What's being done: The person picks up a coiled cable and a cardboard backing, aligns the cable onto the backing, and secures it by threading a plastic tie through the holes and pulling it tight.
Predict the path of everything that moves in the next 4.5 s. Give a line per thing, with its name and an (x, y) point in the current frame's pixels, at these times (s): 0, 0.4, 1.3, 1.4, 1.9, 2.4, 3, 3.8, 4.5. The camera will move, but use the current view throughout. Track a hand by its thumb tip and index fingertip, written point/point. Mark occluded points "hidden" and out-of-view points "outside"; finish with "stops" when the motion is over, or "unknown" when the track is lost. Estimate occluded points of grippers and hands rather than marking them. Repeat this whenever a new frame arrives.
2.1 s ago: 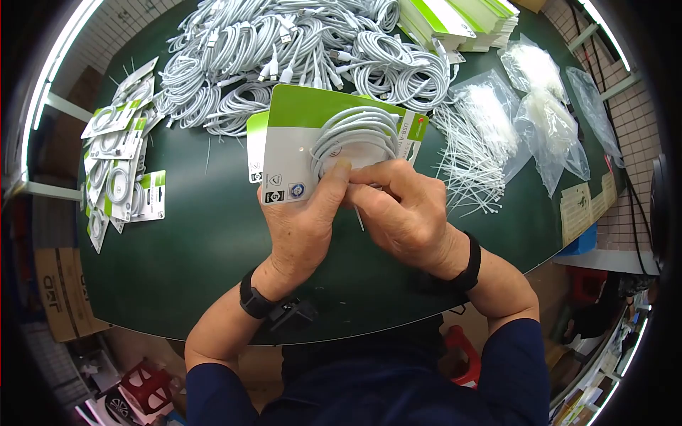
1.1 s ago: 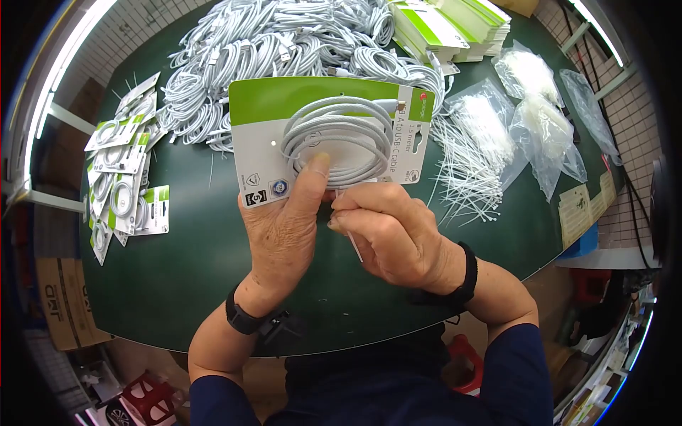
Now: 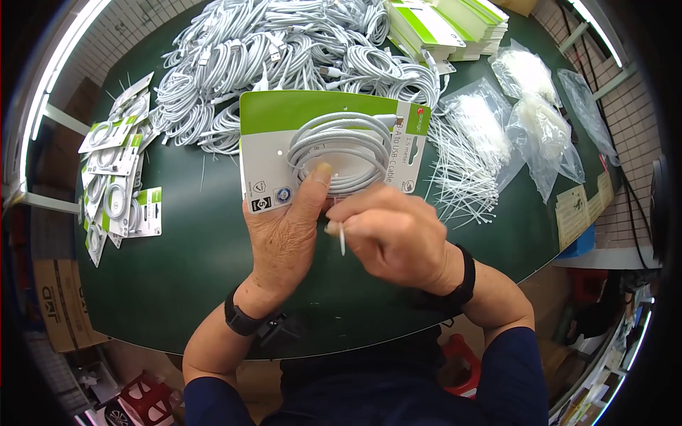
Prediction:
green and white backing card: (335, 147) (343, 157) (335, 150) (334, 149) (338, 154) (340, 158) (343, 159) (353, 158) (392, 209)
coiled white cable: (340, 153) (349, 155) (345, 156) (346, 155) (352, 159) (353, 160) (358, 162) (352, 161) (387, 220)
white zip tie: (342, 234) (358, 150) (346, 209) (345, 210) (351, 216) (349, 219) (353, 219) (345, 213) (375, 251)
left hand: (321, 168)/(311, 139) (335, 173)/(331, 149) (329, 176)/(316, 144) (326, 174)/(316, 143) (333, 179)/(331, 157) (335, 180)/(332, 158) (338, 184)/(341, 167) (333, 181)/(332, 156) (363, 226)/(363, 189)
right hand: (335, 227)/(340, 225) (360, 175)/(358, 165) (369, 231)/(351, 225) (366, 231)/(353, 227) (373, 216)/(361, 205) (366, 206)/(355, 204) (367, 192)/(361, 194) (367, 201)/(359, 199) (403, 197)/(343, 185)

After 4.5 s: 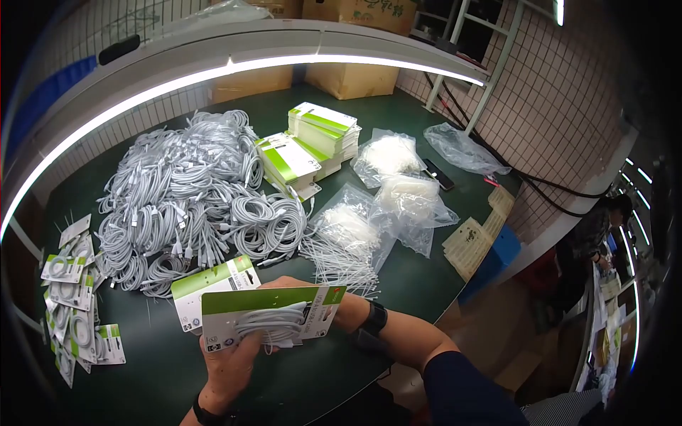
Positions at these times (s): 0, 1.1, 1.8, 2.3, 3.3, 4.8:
green and white backing card: (273, 316) (260, 339) (242, 287) (245, 290) (249, 328) (252, 312)
coiled white cable: (272, 324) (278, 354) (240, 290) (243, 289) (250, 332) (254, 316)
white zip tie: (267, 343) (256, 319) hidden hidden hidden hidden
left hand: (258, 331)/(251, 309) (265, 334)/(254, 326) (232, 307)/(234, 294) (247, 311)/(243, 296) (237, 335)/(232, 321) (241, 322)/(242, 317)
right hand: (269, 307)/(239, 309) (266, 310)/(275, 312) (274, 261)/(269, 259) (269, 272)/(267, 262) (264, 319)/(254, 309) (268, 299)/(264, 295)

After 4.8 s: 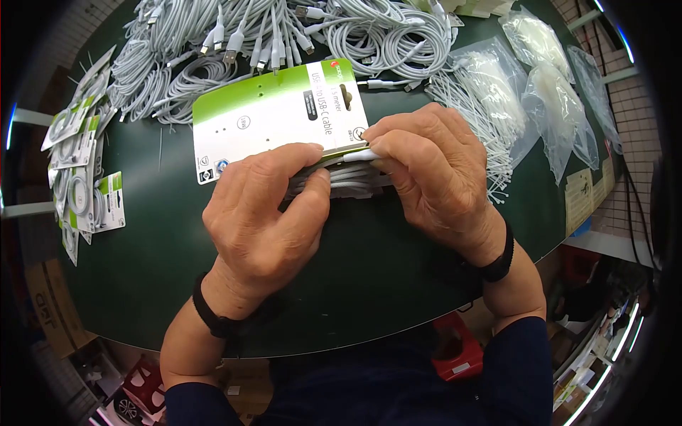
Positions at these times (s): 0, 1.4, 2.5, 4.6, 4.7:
green and white backing card: (341, 170) (353, 184) (387, 216) (391, 235) (391, 235)
coiled white cable: (343, 179) (343, 195) (372, 227) (387, 243) (387, 243)
white zip tie: hidden hidden (373, 184) (384, 200) (385, 200)
white zip tie: hidden hidden (424, 128) (415, 152) (414, 152)
left hand: (311, 183)/(317, 176) (303, 200)/(312, 188) (330, 225)/(346, 217) unknown
right hand: (380, 151)/(382, 143) (414, 145)/(419, 118) (441, 119)/(443, 116) (407, 124)/(407, 141) (406, 124)/(406, 142)

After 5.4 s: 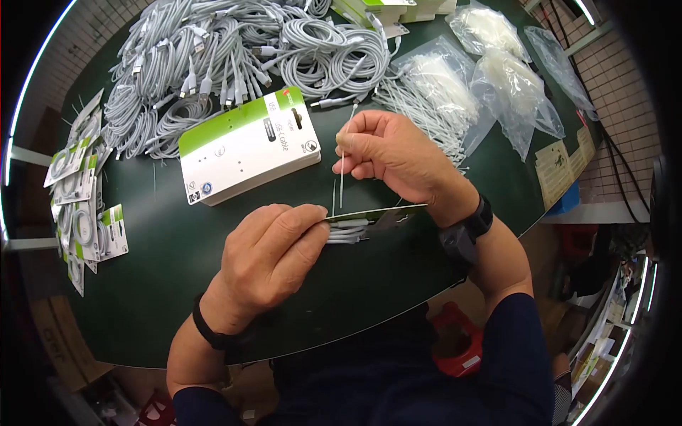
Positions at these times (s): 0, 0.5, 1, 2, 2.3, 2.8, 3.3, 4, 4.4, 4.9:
green and white backing card: (346, 225) (351, 223) (352, 224) (349, 231) (335, 235) (304, 225) (308, 230) (300, 228) (312, 234) (317, 242)
coiled white cable: (343, 231) (343, 230) (343, 231) (342, 242) (326, 244) (292, 236) (300, 233) (294, 231) (307, 231) (314, 239)
white zip tie: (342, 158) (333, 168) (330, 175) (333, 235) (323, 217) (279, 181) (284, 171) (274, 175) (277, 189) (289, 199)
left hand: (310, 237)/(321, 225) (314, 237)/(322, 222) (312, 235)/(321, 221) (314, 236)/(315, 236) (302, 237)/(305, 231) (263, 229)/(264, 212) (273, 228)/(279, 207) (272, 219)/(275, 204) (281, 218)/(284, 206) (293, 226)/(292, 213)
right hand: (340, 137)/(340, 144) (328, 154)/(329, 156) (323, 165)/(328, 166) (325, 214)/(313, 213) (323, 201)/(313, 195) (349, 204)/(320, 188) (337, 187)/(315, 180) (290, 193)/(273, 175) (285, 189)/(292, 184) (285, 190)/(290, 187)

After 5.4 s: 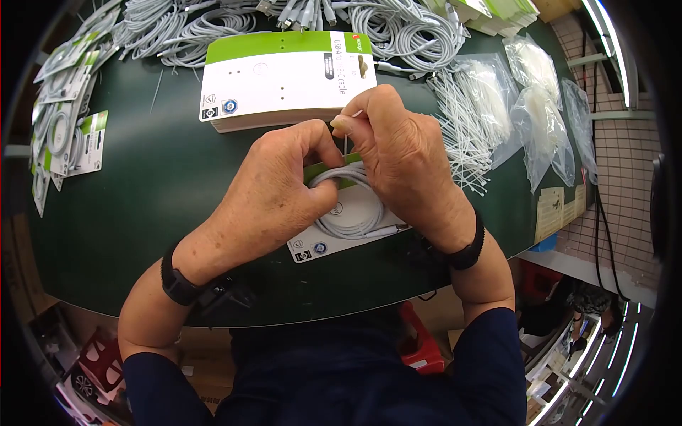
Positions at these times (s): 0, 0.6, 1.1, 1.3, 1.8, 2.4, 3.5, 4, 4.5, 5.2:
green and white backing card: (350, 206) (350, 205) (346, 202) (348, 198) (350, 192) (345, 191) (344, 196) (346, 198) (370, 200) (381, 223)
coiled white cable: (347, 202) (347, 203) (344, 203) (342, 201) (341, 196) (336, 193) (335, 200) (338, 200) (350, 210) (359, 228)
white zip tie: (345, 144) (341, 124) (341, 174) (352, 203) (352, 174) (351, 172) (348, 164) (344, 164) (347, 178) (365, 194)
left hand: (326, 184)/(327, 169) (327, 184)/(330, 167) (329, 185)/(345, 164) (330, 182)/(344, 165) (321, 176)/(341, 160) (311, 173)/(333, 157) (329, 178)/(339, 162) (328, 179)/(341, 165) (309, 182)/(340, 164) (327, 208)/(375, 182)
right hand: (339, 121)/(353, 118) (337, 128)/(344, 119) (356, 183)/(339, 164) (353, 215)/(330, 196) (359, 206)/(345, 193) (361, 195)/(361, 199) (358, 189)/(331, 173) (354, 200)/(333, 176) (394, 146)/(385, 115) (372, 168)/(379, 155)

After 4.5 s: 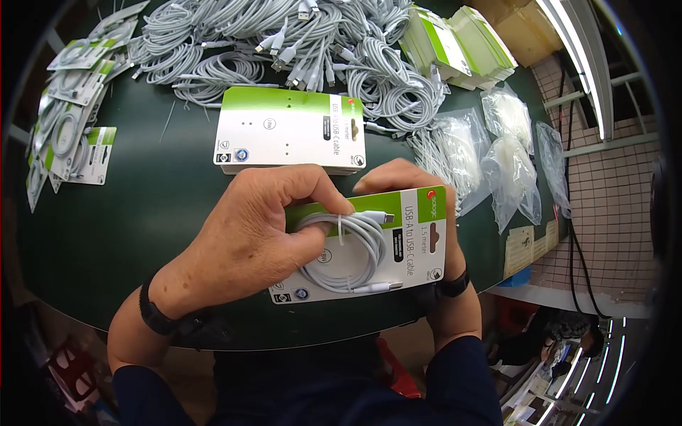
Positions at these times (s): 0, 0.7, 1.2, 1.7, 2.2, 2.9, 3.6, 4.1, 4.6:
green and white backing card: (357, 245) (364, 263) (366, 256) (368, 256) (354, 239) (342, 227) (340, 200) (340, 194) (347, 190)
coiled white cable: (341, 252) (348, 266) (359, 260) (363, 262) (348, 245) (337, 231) (332, 211) (324, 212) (332, 210)
white zip tie: (340, 228) (351, 240) (355, 218) (354, 217) (348, 190) (340, 176) hidden hidden hidden
left hand: (310, 229)/(336, 216) (322, 250)/(361, 231) (328, 260)/(372, 243) (341, 256)/(360, 246) (328, 237)/(355, 222) (324, 223)/(347, 203) (324, 213)/(341, 188) (321, 201)/(321, 171) (330, 200)/(331, 173)
right hand: (377, 201)/(371, 177) (357, 218)/(364, 208) (369, 205)/(370, 205) (372, 199)/(377, 201) (408, 217)/(419, 198) (369, 222)/(366, 215) (350, 210)/(349, 201) (391, 191)/(416, 175) (359, 205)/(369, 194)

